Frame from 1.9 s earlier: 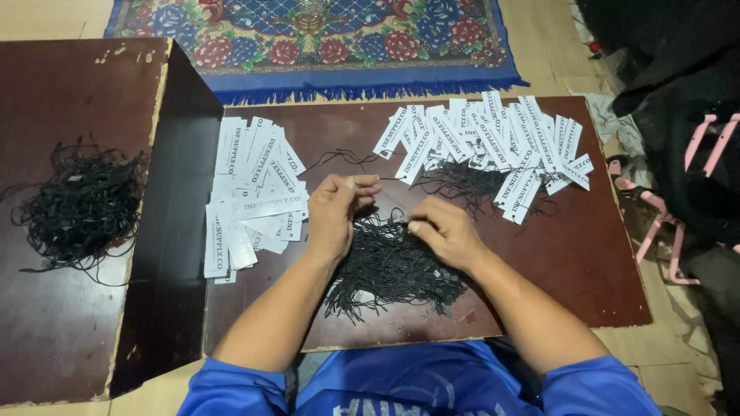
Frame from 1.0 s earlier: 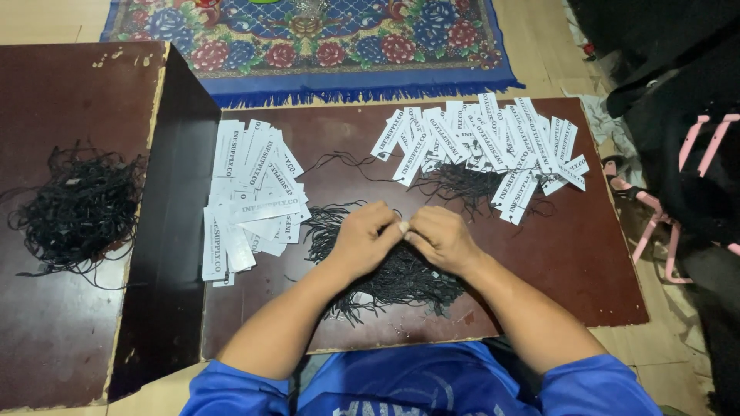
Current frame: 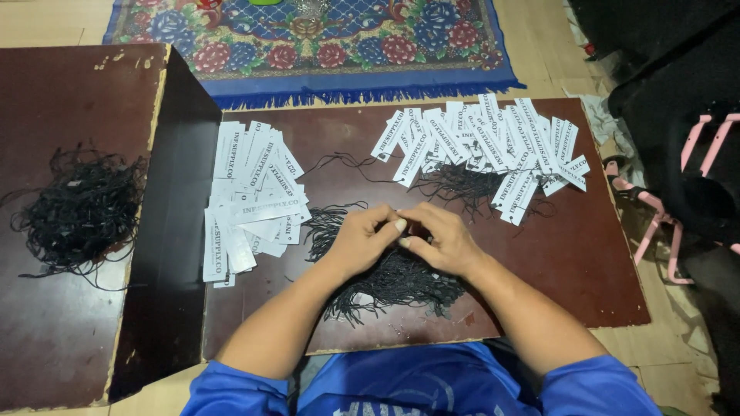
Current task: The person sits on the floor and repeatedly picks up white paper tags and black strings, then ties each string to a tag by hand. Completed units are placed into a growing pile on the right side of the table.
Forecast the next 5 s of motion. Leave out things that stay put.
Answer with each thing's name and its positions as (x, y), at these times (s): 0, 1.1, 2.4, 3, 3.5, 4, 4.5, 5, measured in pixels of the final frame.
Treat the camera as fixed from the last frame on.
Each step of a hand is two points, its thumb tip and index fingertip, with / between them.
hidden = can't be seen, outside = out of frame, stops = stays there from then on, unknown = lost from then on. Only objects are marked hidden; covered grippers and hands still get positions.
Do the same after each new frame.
black string: (404, 229) (410, 225) (413, 217) (413, 216) (415, 207) (407, 226) stops
left hand: (402, 224)/(399, 232) (403, 228)/(404, 229) (401, 223)/(400, 225) (400, 223)/(400, 224) (393, 214)/(392, 216) (402, 221)/(400, 222) (402, 230)/(405, 215) (402, 231)/(409, 215)
right hand: (402, 238)/(397, 218) (406, 231)/(406, 209) (432, 205)/(426, 203) (428, 206)/(423, 213) (439, 198)/(432, 205) (415, 223)/(411, 212) (402, 235)/(401, 236) (404, 235)/(405, 239)

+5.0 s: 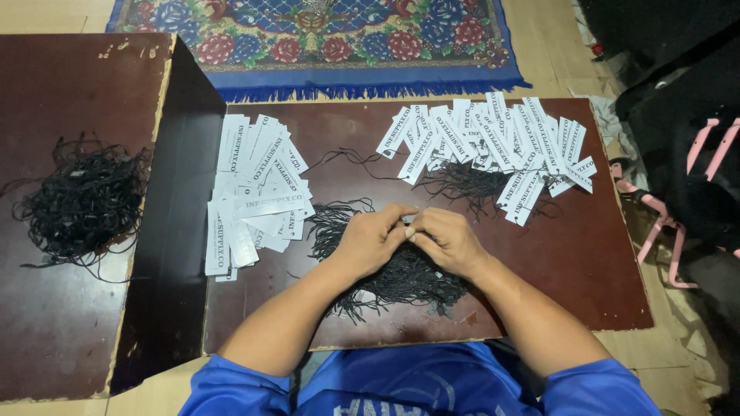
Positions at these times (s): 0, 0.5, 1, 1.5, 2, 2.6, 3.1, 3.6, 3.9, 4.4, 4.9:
black string: (409, 228) (411, 223) (410, 224) (411, 222) (413, 220) (416, 216) (422, 213) (418, 218) stops
white paper tag: (265, 161) (265, 161) (265, 161) (255, 155) (277, 148) (368, 181) (426, 216) stops
left hand: (406, 229)/(413, 213) (296, 162)/(283, 148) (269, 168)/(252, 168) (253, 169)/(248, 163) (261, 157)/(263, 157) (360, 202)/(362, 189) (409, 228)/(422, 209) (412, 226)/(421, 207) (413, 230)/(422, 211) (412, 226)/(421, 211) (410, 224)/(421, 210)
right hand: (408, 234)/(409, 237) (417, 222)/(416, 227) (416, 222)/(416, 228) (416, 222)/(417, 227) (417, 218)/(418, 225) (419, 215)/(421, 221) (426, 211)/(423, 215) (419, 219)/(419, 225) stops

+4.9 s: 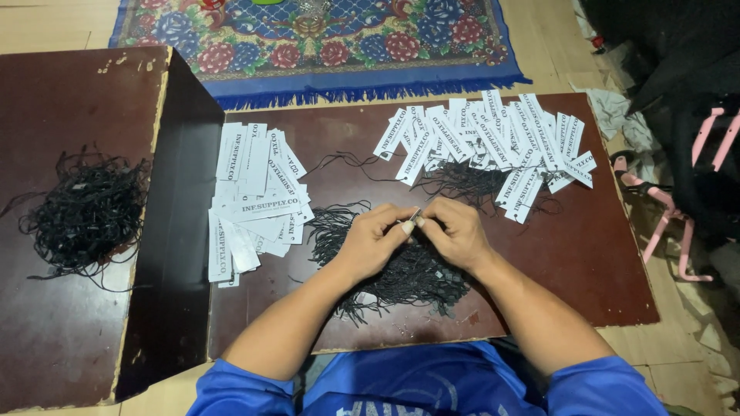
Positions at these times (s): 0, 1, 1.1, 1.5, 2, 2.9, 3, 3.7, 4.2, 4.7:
white paper tag: (414, 217) (414, 217) (414, 217) (412, 218) (414, 220) (395, 253) stops
left hand: (407, 225)/(418, 212) (410, 227)/(418, 213) (410, 226)/(416, 212) (412, 226)/(418, 211) (413, 231)/(420, 215) (407, 223)/(415, 221) (407, 223)/(412, 223) (407, 225)/(406, 228) stops
right hand: (420, 218)/(423, 225) (423, 213)/(424, 221) (422, 211)/(424, 221) (419, 219)/(423, 226) (420, 219)/(425, 227) (416, 223)/(420, 232) (414, 225)/(418, 232) (411, 228)/(411, 235) stops

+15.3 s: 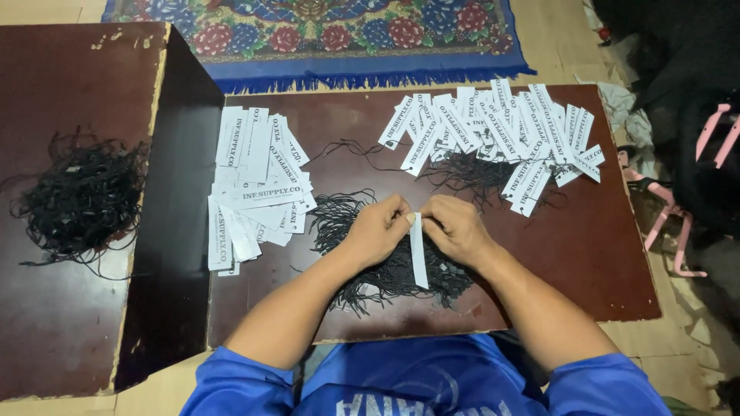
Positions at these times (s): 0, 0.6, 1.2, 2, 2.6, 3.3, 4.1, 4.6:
black string: (416, 216) (416, 215) (441, 210) (553, 169) hidden hidden hidden hidden
white paper tag: (417, 251) (417, 250) (437, 179) (575, 113) (534, 143) stops
left hand: (408, 217)/(406, 221) (408, 217)/(408, 222) (370, 186)/(375, 191) (388, 200)/(390, 205) (399, 208)/(400, 197) (402, 207)/(395, 207) (405, 215)/(409, 208) (403, 213)/(412, 208)
right hand: (420, 217)/(419, 220) (419, 216)/(414, 214) (446, 193)/(447, 193) (568, 147)/(578, 142) (473, 172)/(471, 165) (417, 208)/(416, 204) (416, 215)/(416, 216) (418, 214)/(418, 215)

